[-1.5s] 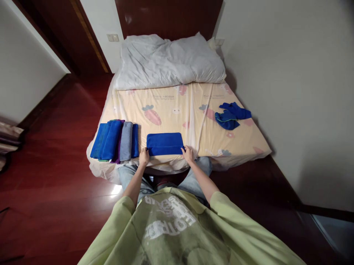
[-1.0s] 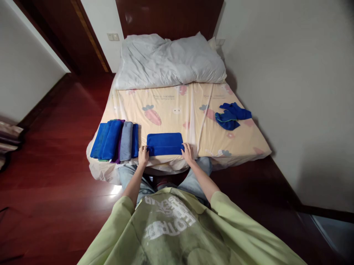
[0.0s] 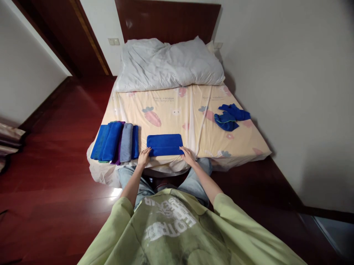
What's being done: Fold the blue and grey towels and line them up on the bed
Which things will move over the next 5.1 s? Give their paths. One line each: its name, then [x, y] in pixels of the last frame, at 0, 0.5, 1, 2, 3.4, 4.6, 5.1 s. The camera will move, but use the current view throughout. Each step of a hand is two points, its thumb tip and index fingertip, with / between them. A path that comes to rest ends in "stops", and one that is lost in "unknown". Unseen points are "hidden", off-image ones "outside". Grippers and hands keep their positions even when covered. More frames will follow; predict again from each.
left hand: [147, 157]/[153, 149] [146, 151]/[148, 148] [147, 150]/[147, 148] [147, 151]/[146, 148] [147, 149]/[147, 145] [150, 151]/[152, 146] [149, 150]/[152, 148]

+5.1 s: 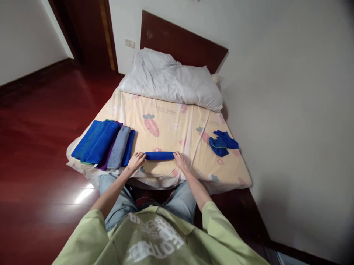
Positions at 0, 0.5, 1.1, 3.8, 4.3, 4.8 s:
blue towel: [159, 156] [135, 159] [116, 147] [110, 142] stops
blue towel with green trim: [218, 147] [218, 147] [218, 147] [216, 144] [183, 151] [170, 161]
left hand: [142, 160]/[145, 158] [119, 185]/[122, 177] [106, 168]/[111, 164] unknown
right hand: [175, 158]/[171, 154] [149, 143]/[146, 145] [121, 129]/[120, 131] [207, 138]/[207, 134] [168, 162]/[165, 154] [159, 171]/[158, 160]

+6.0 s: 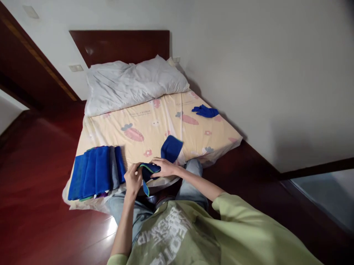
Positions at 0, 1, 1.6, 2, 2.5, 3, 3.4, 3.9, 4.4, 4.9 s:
blue towel with green trim: [161, 162] [150, 171] [142, 166] [157, 132] [160, 132] [163, 137] [169, 135] [165, 128] [162, 117] [164, 146]
left hand: [141, 166]/[143, 165] [125, 170]/[130, 166] [93, 160]/[95, 162] [80, 126]/[77, 129] [79, 112]/[85, 118] [86, 120]/[87, 123] [99, 126]/[97, 128] [117, 112]/[115, 113] [109, 131]/[110, 130] [136, 173]/[139, 174]
right hand: [150, 176]/[148, 166] [163, 161]/[162, 161] [184, 137]/[180, 137] [205, 103]/[206, 102] [210, 102]/[213, 101] [213, 109]/[216, 108] [223, 110]/[227, 109] [200, 103]/[204, 102] [203, 115]/[204, 111] [201, 149]/[201, 148]

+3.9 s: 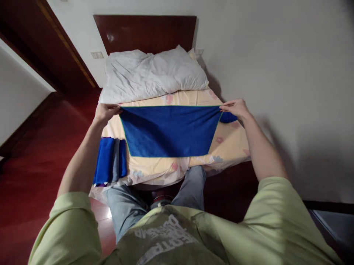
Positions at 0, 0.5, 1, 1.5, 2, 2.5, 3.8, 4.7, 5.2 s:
blue towel with green trim: [170, 130] [168, 118] [169, 146] [168, 148] [167, 148] [166, 151] [165, 151] [167, 147] [167, 147]
left hand: [123, 106]/[120, 107] [111, 126]/[113, 124] [136, 169]/[138, 170] [137, 172]/[138, 174] [135, 140]/[135, 140] [136, 132]/[136, 132] [133, 131]/[133, 132] [147, 136]/[144, 131] [146, 150]/[144, 144]
right hand: [217, 106]/[221, 105] [217, 120]/[220, 116] [208, 156]/[208, 155] [209, 160]/[206, 157] [198, 136]/[197, 134] [192, 124]/[192, 125] unknown

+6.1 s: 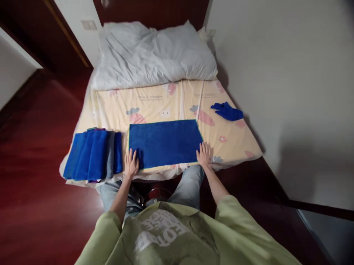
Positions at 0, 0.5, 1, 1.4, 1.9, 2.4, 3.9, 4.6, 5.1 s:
blue towel with green trim: [165, 144] [165, 144] [165, 144] [165, 144] [165, 143] [166, 144] [166, 146] [172, 139] [165, 99]
left hand: [138, 159]/[136, 150] [124, 203]/[129, 200] [124, 202]/[128, 198] [124, 202]/[128, 198] [132, 183]/[137, 181] [161, 123]/[162, 122] [164, 119]/[164, 118] [160, 96]/[159, 96] [95, 61]/[92, 57]
right hand: [198, 150]/[199, 143] [169, 182]/[169, 178] [173, 165]/[172, 166] [169, 164]/[172, 165] [170, 165]/[173, 167] [171, 168]/[171, 169] unknown

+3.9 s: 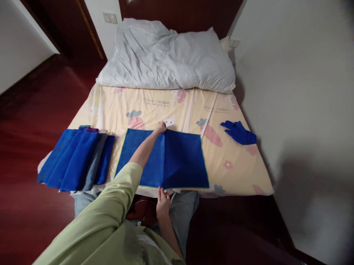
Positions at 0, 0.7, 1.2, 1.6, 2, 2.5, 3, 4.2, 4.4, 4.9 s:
blue towel with green trim: [163, 158] [169, 158] [167, 116] [152, 123] [151, 140] [147, 177] [155, 130] [153, 160] stops
left hand: [166, 130]/[166, 129] [164, 107]/[163, 106] [59, 57]/[64, 50] [22, 73]/[26, 61] [21, 127]/[31, 112] [39, 163]/[47, 151] [89, 109]/[91, 103] [116, 177]/[119, 175] [116, 178]/[119, 175] [120, 181]/[124, 178]

